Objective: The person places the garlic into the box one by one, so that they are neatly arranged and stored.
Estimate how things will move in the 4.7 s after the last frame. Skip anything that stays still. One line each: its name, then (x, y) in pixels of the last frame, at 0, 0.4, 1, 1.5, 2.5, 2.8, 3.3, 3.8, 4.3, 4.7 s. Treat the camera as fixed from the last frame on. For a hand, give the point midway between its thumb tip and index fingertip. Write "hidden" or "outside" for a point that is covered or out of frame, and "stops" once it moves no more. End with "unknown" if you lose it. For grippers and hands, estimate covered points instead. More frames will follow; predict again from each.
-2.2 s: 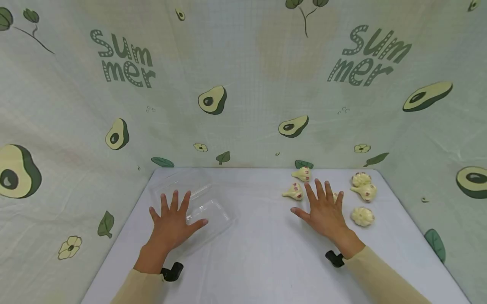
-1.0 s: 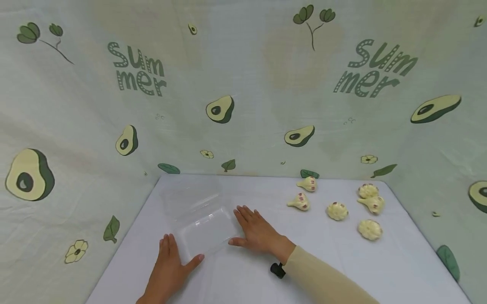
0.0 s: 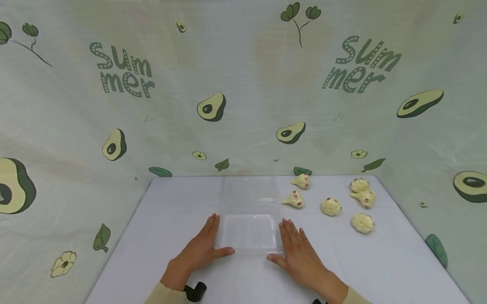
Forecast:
left hand: (225, 235) (225, 229) (220, 216) stops
right hand: (277, 243) (279, 239) (279, 239) (280, 240) (282, 237) (294, 216) (299, 198) (295, 198) (299, 200) (300, 198)

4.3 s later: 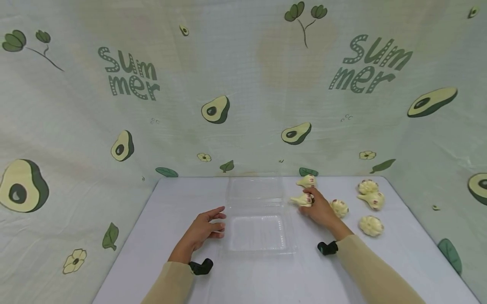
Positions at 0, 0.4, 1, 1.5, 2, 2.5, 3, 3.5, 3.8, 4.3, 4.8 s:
white garlic bulb: (303, 200) (305, 200) (298, 200) (284, 204) (263, 211) (246, 218) (242, 224) (240, 223) stops
right hand: (305, 201) (305, 199) (300, 201) (287, 203) (264, 209) (245, 219) (242, 223) stops

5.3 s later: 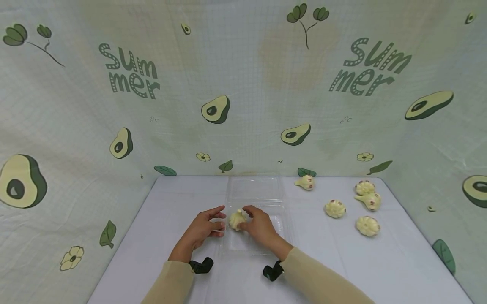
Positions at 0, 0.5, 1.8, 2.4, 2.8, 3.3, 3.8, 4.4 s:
white garlic bulb: (335, 209) (335, 209) (335, 209) (334, 208) (334, 207) (335, 203) (328, 202) (322, 202)
right hand: (241, 220) (258, 210) (344, 200) (337, 204) (337, 206) (338, 201) (330, 196) (324, 201)

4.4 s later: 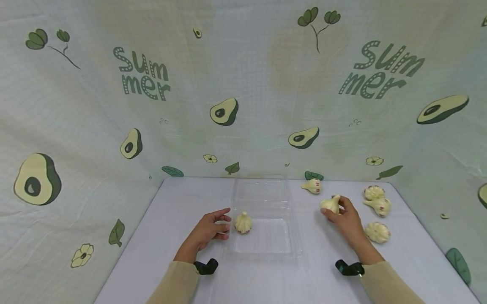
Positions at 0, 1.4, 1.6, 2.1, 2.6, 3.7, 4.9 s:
white garlic bulb: (330, 206) (309, 206) (302, 205) (282, 209) (270, 217) (263, 223) (262, 224)
right hand: (332, 205) (313, 202) (306, 201) (286, 206) (272, 216) (264, 222) (262, 223)

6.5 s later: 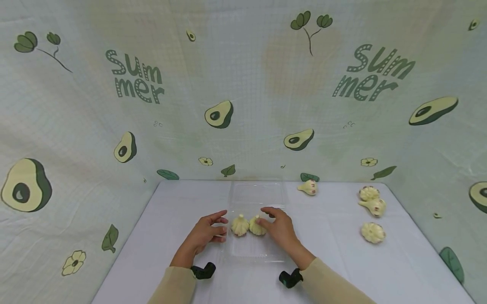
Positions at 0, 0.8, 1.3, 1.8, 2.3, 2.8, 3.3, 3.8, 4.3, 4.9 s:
white garlic bulb: (373, 232) (373, 232) (372, 232) (372, 231) (370, 230) (369, 229) (366, 223) (354, 219) (351, 217) (345, 214)
right hand: (260, 217) (315, 203) (368, 215) (382, 229) (379, 232) (378, 231) (374, 223) (360, 218) (352, 215) (347, 214)

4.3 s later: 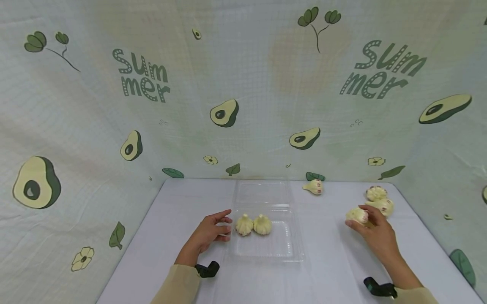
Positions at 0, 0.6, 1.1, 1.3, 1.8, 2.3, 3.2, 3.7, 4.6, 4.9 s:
white garlic bulb: (358, 217) (352, 214) (352, 214) (351, 214) (340, 212) (327, 211) (292, 213) (283, 220) (281, 225) (280, 225)
right hand: (359, 215) (354, 214) (354, 215) (352, 214) (345, 211) (335, 211) (299, 213) (288, 221) (283, 226) (284, 225)

